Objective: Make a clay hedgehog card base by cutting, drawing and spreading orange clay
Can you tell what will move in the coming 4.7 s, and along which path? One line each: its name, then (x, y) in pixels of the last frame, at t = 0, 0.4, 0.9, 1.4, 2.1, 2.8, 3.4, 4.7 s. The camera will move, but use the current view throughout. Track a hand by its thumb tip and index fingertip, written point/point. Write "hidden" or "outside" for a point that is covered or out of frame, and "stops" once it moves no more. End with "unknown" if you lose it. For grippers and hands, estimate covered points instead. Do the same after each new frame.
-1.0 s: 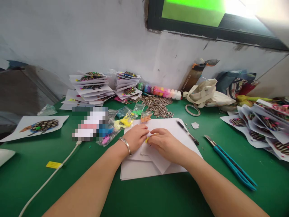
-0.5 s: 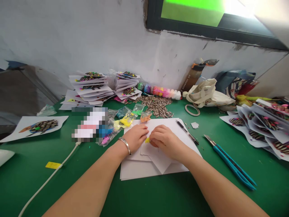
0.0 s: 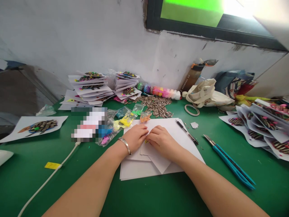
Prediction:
white card with orange clay oval: (158, 145) (158, 145) (158, 145) (158, 145) (158, 145) (158, 145) (158, 145) (163, 140)
left hand: (148, 134)/(150, 137) (147, 135)/(151, 137) (147, 135)/(150, 137) (147, 135)/(150, 137) (149, 137)/(150, 136) (149, 137)/(151, 133) (150, 135)/(151, 132) (142, 138)/(151, 137)
right hand: (149, 140)/(147, 143) (149, 140)/(147, 142) (149, 140)/(147, 143) (151, 138)/(151, 143) (163, 128)/(159, 131) (169, 124)/(165, 126) stops

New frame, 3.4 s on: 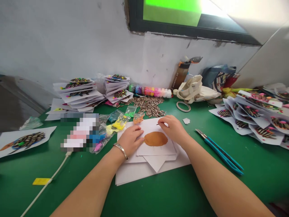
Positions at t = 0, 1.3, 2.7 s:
left hand: (144, 137)/(145, 133) (136, 141)/(146, 138) (131, 150)/(144, 139)

